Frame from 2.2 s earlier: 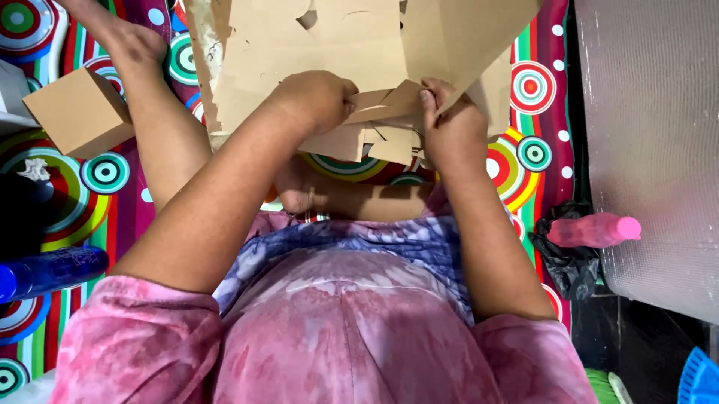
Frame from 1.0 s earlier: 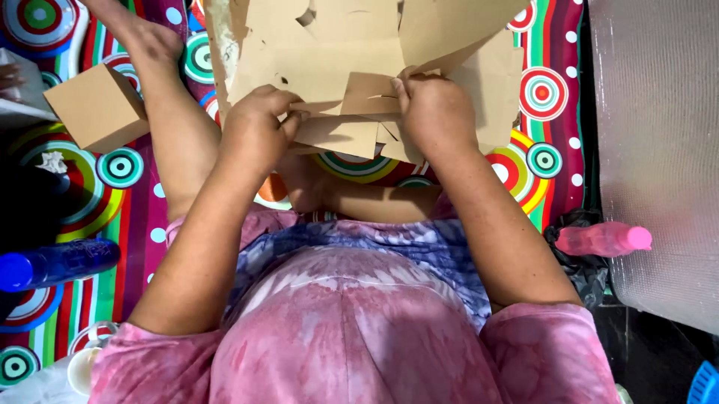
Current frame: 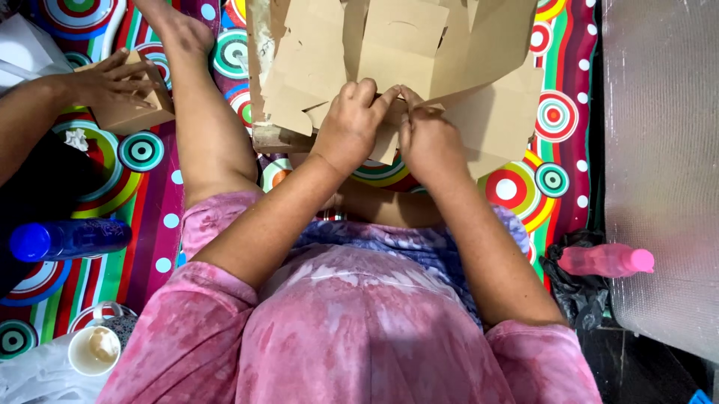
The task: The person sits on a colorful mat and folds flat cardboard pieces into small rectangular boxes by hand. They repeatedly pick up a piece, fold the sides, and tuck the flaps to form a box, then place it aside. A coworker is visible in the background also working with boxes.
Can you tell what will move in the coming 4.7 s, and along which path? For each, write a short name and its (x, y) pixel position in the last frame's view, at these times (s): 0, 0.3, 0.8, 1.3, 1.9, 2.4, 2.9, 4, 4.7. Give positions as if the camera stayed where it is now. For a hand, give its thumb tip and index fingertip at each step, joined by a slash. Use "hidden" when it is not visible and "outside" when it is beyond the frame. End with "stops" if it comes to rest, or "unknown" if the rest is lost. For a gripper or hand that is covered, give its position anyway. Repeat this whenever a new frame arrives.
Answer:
brown folding cardboard box: (410, 62) (414, 52) (436, 62) (379, 93) (389, 80) (424, 64) (428, 66) (421, 59) (436, 68)
left hand: (384, 104)/(393, 91) (378, 101)/(376, 80) (354, 115)/(349, 91) (296, 83)/(281, 61) (319, 117)/(294, 82) (389, 95)/(405, 63) (394, 104)/(415, 75) (389, 84)/(374, 88) (402, 107)/(417, 88)
right hand: (408, 115)/(406, 90) (405, 112)/(409, 103) (381, 146)/(405, 114) (431, 143)/(446, 111) (390, 150)/(390, 143) (452, 118)/(459, 135) (444, 116)/(442, 98) (428, 108)/(426, 104) (423, 114)/(422, 106)

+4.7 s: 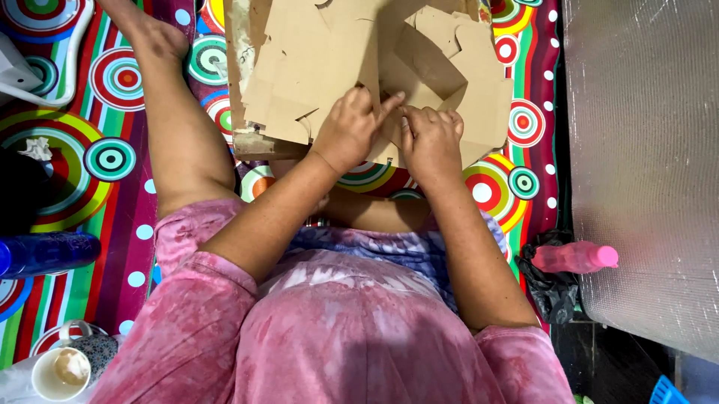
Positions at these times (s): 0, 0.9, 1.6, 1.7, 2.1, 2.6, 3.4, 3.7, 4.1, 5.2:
brown folding cardboard box: (416, 76) (366, 128) (346, 127) (342, 131) (360, 139) (375, 265) (364, 260) (363, 277) (359, 267) (328, 271)
left hand: (384, 114)/(398, 95) (341, 97)/(328, 77) (318, 93)/(323, 103) (320, 89)/(314, 107) (382, 149)/(360, 116) (388, 270)/(377, 213) (341, 301)/(353, 203) (349, 290)/(350, 222) (370, 287)/(367, 222) (345, 235)/(336, 209)
right hand: (404, 120)/(403, 113) (463, 108)/(478, 72) (400, 127)/(409, 104) (394, 138)/(408, 106) (429, 196)/(423, 162) (390, 282)/(393, 237) (398, 274)/(388, 258) (403, 271)/(382, 257) (380, 229)/(370, 227) (362, 252)/(362, 200)

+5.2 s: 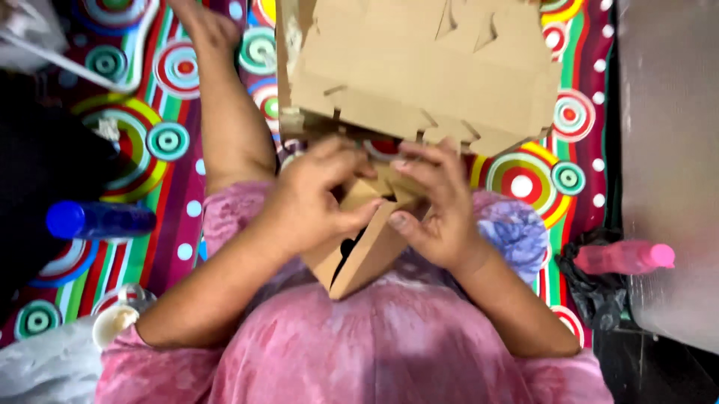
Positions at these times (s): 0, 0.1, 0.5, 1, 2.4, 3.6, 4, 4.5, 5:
brown folding cardboard box: (362, 233) (355, 238) (368, 223) (365, 230) (336, 207) (275, 225) (276, 222) (285, 222) (297, 227)
left hand: (380, 201)/(372, 175) (380, 194)/(370, 176) (388, 179)/(387, 164) (379, 180)/(383, 167) (317, 227)/(284, 167) (281, 177)/(293, 181) (248, 164)/(273, 185) (271, 223)/(258, 198) (268, 219)/(262, 195)
right hand: (396, 216)/(398, 166) (391, 211)/(388, 170) (400, 200)/(418, 167) (394, 200)/(404, 174) (366, 214)/(393, 164) (275, 226)/(271, 208) (284, 215)/(284, 179) (300, 213)/(297, 197) (315, 195)/(310, 172)

